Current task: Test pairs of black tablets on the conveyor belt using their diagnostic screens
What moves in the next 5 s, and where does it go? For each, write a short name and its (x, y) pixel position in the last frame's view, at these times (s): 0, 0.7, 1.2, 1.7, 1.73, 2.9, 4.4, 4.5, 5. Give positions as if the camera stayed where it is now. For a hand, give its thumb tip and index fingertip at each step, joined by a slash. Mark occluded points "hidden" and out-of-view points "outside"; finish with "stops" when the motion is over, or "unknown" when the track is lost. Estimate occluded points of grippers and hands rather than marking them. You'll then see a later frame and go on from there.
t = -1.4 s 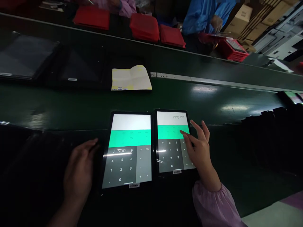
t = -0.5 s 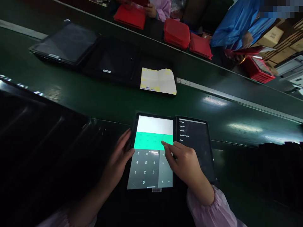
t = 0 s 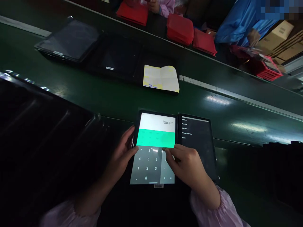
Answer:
left hand: (139, 142)/(134, 127) (139, 140)/(135, 127) (139, 140)/(135, 128) (139, 141)/(135, 127) (139, 141)/(135, 127) (142, 145)/(134, 127) (137, 133)/(136, 121) (139, 128)/(137, 116) (145, 124)/(143, 110)
right hand: (167, 148)/(167, 161) (174, 156)/(169, 158) (174, 155)/(170, 161) (175, 149)/(167, 150) (174, 148)/(166, 147) (152, 156)/(147, 150) (218, 133)/(207, 132) (223, 135)/(217, 131) (217, 143)/(212, 132)

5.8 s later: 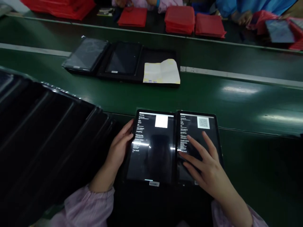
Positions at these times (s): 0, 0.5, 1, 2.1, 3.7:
black tablet: (199, 148) (199, 148) (199, 148) (199, 148) (194, 165)
left hand: (135, 132)/(135, 120) (145, 136)/(132, 116) (139, 117)/(139, 107) (140, 127)/(136, 114) (133, 137)/(139, 129)
right hand: (185, 161)/(177, 153) (214, 133)/(203, 131) (207, 128)/(198, 123) (220, 137)/(214, 127) (211, 150)/(209, 135)

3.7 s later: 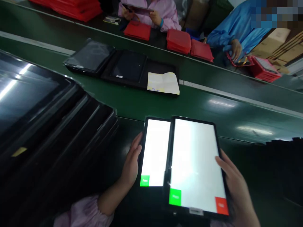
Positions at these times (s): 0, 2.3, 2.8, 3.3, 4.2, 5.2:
black tablet: (196, 165) hidden (275, 172) stops
black tablet: hidden hidden (95, 184) (144, 169) (149, 156) (152, 153)
black tablet: hidden hidden (123, 188) (170, 176) (196, 161) (194, 158)

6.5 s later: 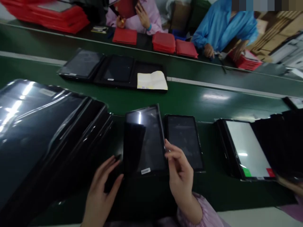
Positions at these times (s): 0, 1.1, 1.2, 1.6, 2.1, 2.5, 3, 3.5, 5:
left hand: (121, 170)/(119, 161) (130, 131)/(119, 123) (132, 131)/(121, 122) (130, 129)/(121, 122) (131, 128)/(124, 123) (135, 134)/(123, 123) (131, 132)/(123, 125) (129, 133)/(122, 125) (145, 119)/(146, 113)
right hand: (169, 156)/(161, 150) (189, 127)/(192, 122) (189, 127)/(192, 122) (191, 127)/(193, 125) (191, 126)/(193, 126) (201, 126)/(198, 126) (199, 146)/(191, 146) (202, 141)/(195, 134) (195, 165)/(187, 167)

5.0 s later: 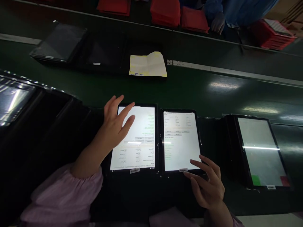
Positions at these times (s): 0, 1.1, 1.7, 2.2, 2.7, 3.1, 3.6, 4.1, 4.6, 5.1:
black tablet: (135, 138) (135, 138) (130, 144) (167, 209) (151, 143) (127, 144) (129, 142) (131, 139) (133, 137) (133, 136)
left hand: (134, 116)/(137, 107) (113, 132)/(112, 123) (119, 134)/(107, 125) (102, 186)/(103, 160) (136, 149)/(130, 137) (118, 149)/(111, 140) unknown
right hand: (193, 173)/(184, 174) (195, 163)/(184, 157) (160, 173)/(158, 149) outside/(188, 195) (168, 178)/(151, 155) (191, 147)/(185, 140) (201, 136)/(200, 127) (184, 163)/(200, 135) (198, 151)/(193, 142) (193, 171)/(182, 173)

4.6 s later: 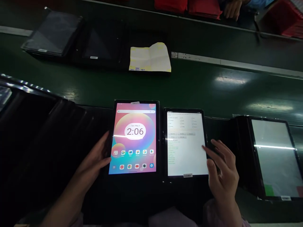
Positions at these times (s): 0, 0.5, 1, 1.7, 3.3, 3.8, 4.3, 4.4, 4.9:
left hand: (117, 147)/(110, 130) (116, 152)/(109, 133) (114, 156)/(109, 135) (114, 160)/(108, 135) unknown
right hand: (206, 158)/(200, 147) (199, 180)/(187, 181) (180, 177)/(170, 173) (193, 169)/(179, 165) (204, 138)/(196, 136) (182, 149)/(176, 151) (203, 139)/(195, 136) (201, 139)/(193, 136) (188, 137)/(179, 134)

